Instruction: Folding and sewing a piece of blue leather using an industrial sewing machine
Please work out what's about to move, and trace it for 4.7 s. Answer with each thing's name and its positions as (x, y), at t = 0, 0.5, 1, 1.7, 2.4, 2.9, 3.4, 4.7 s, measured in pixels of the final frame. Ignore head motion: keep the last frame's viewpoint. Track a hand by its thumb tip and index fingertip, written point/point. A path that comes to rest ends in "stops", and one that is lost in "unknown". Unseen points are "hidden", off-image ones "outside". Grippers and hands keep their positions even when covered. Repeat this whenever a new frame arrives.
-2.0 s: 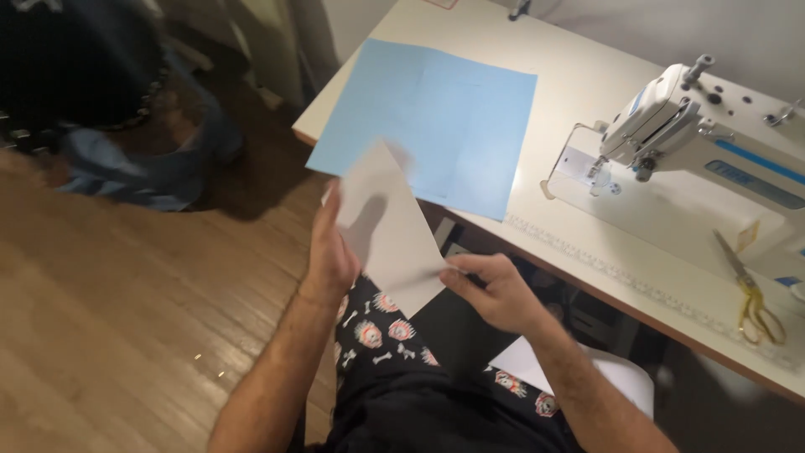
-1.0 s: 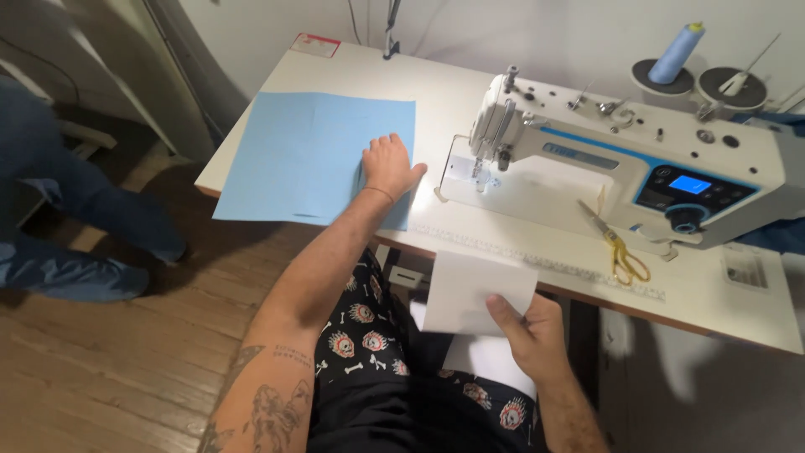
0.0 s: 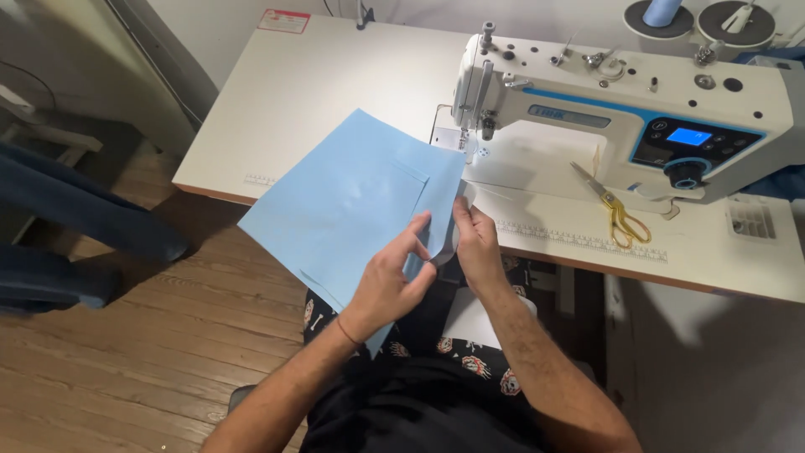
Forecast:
blue leather panel with pocket: (355, 216) (366, 247) (382, 283) (406, 290) (379, 275) (255, 219) (256, 206) (304, 297)
white sheet: (450, 237) (454, 211) (459, 222) (468, 239) hidden hidden hidden hidden
left hand: (432, 264)/(426, 259) (424, 197)/(416, 144) (421, 250)/(418, 236) (87, 254)/(18, 227) (376, 197)/(359, 187) (206, 91)/(162, 59) (105, 97)/(108, 68) (238, 230)/(218, 230)
right hand: (458, 196)/(440, 227) (431, 222)/(416, 225) (428, 249)/(413, 240) (449, 259)/(431, 243) (411, 256)/(421, 234) (397, 275)/(396, 264) (380, 279)/(393, 267) (422, 337)/(421, 333)

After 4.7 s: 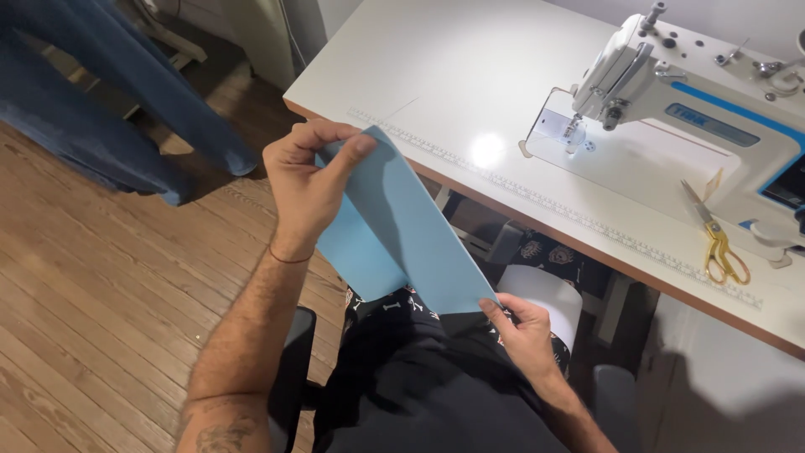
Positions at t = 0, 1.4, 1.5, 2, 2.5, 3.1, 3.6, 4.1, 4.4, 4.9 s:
blue leather panel with pocket: (396, 226) (375, 205) (371, 196) (374, 161) (421, 185) (425, 213) (447, 155) (447, 173) stops
left hand: (376, 138)/(357, 134) (334, 86)/(323, 93) (320, 76)/(308, 81) (335, 10)/(318, 20) (528, 124)/(516, 124) (532, 172)/(538, 147) (556, 119)/(543, 113) (566, 145)/(554, 137) (557, 159)/(550, 146) (559, 158)/(532, 128)
right hand: (482, 304)/(481, 301) (480, 295)/(477, 289) (480, 289)/(477, 279) (464, 285)/(460, 275) (460, 295)/(477, 319) (464, 315)/(472, 327) (480, 256)/(486, 270) (466, 293)/(465, 303) (464, 298)/(472, 315) (466, 295)/(463, 305)

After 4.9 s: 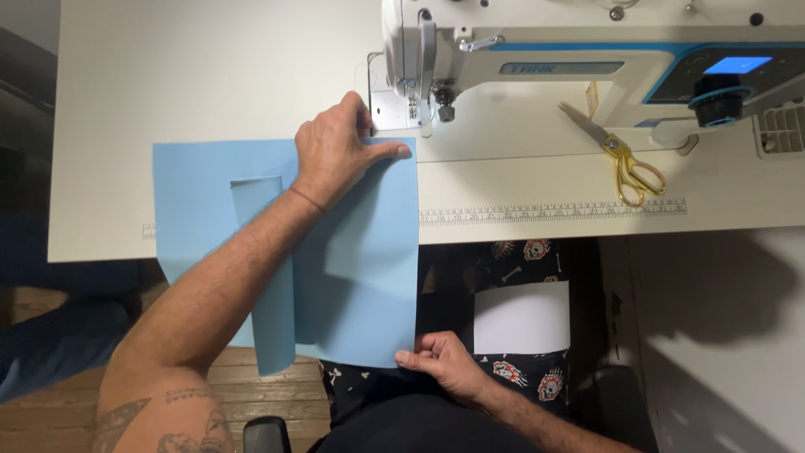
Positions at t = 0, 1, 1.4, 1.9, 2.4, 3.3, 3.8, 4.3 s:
left hand: (410, 151)/(361, 128) (390, 138)/(377, 132) (387, 138)/(371, 132) (387, 138)/(364, 124) (386, 137)/(359, 129) (378, 135)/(363, 120) (378, 132)/(371, 136) (376, 136)/(370, 140)
right hand: (396, 356)/(400, 364) (401, 359)/(413, 367) (398, 360)/(422, 369) (399, 356)/(423, 366) (403, 344)/(420, 349) (402, 154)/(415, 150) (406, 157)/(417, 145) (410, 147)/(422, 134)

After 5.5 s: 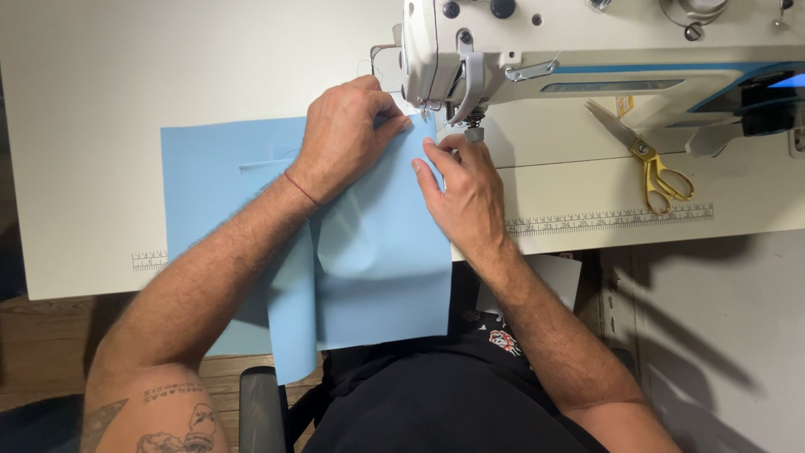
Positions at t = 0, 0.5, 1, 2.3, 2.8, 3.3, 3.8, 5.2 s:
left hand: (404, 120)/(388, 125) (405, 120)/(387, 124) (406, 119)/(385, 124) (396, 119)/(393, 116) (396, 119)/(393, 116) (396, 119)/(394, 115) stops
right hand: (419, 160)/(425, 143) (416, 161)/(422, 142) (416, 160)/(422, 142) (413, 162)/(425, 144) (413, 161)/(424, 144) (413, 161)/(424, 143) (412, 160)/(423, 141) (419, 210)/(418, 182)

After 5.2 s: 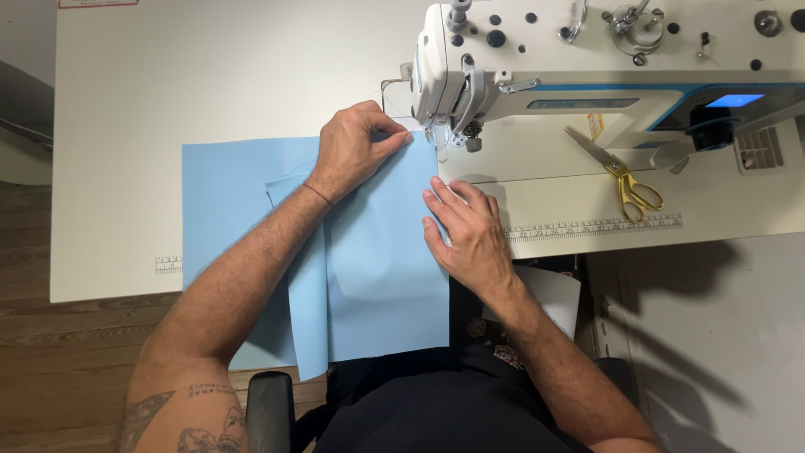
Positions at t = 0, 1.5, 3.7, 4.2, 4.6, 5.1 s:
blue leather panel with pocket: (321, 245) (325, 241) (324, 254) (326, 251) (327, 260) (324, 264)
right hand: (426, 218)/(424, 194) (427, 218)/(427, 194) (444, 316)/(445, 320) (440, 333)/(462, 356) (443, 333)/(452, 351) (447, 337)/(443, 337)

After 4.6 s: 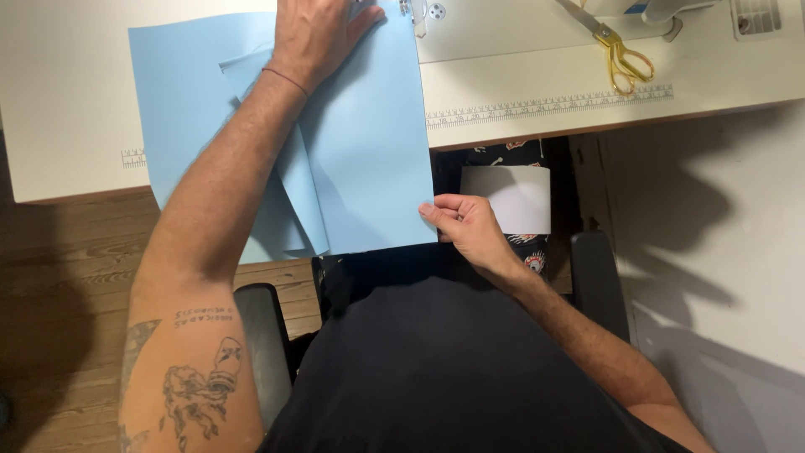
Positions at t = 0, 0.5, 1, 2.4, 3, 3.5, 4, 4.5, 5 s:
right hand: (421, 209)/(431, 226) (426, 216)/(423, 219) (424, 220)/(423, 229) (427, 230)/(419, 236) (432, 234)/(428, 239) (433, 232)/(429, 242) (433, 232)/(432, 244) (433, 231)/(432, 243) (427, 226)/(433, 240)

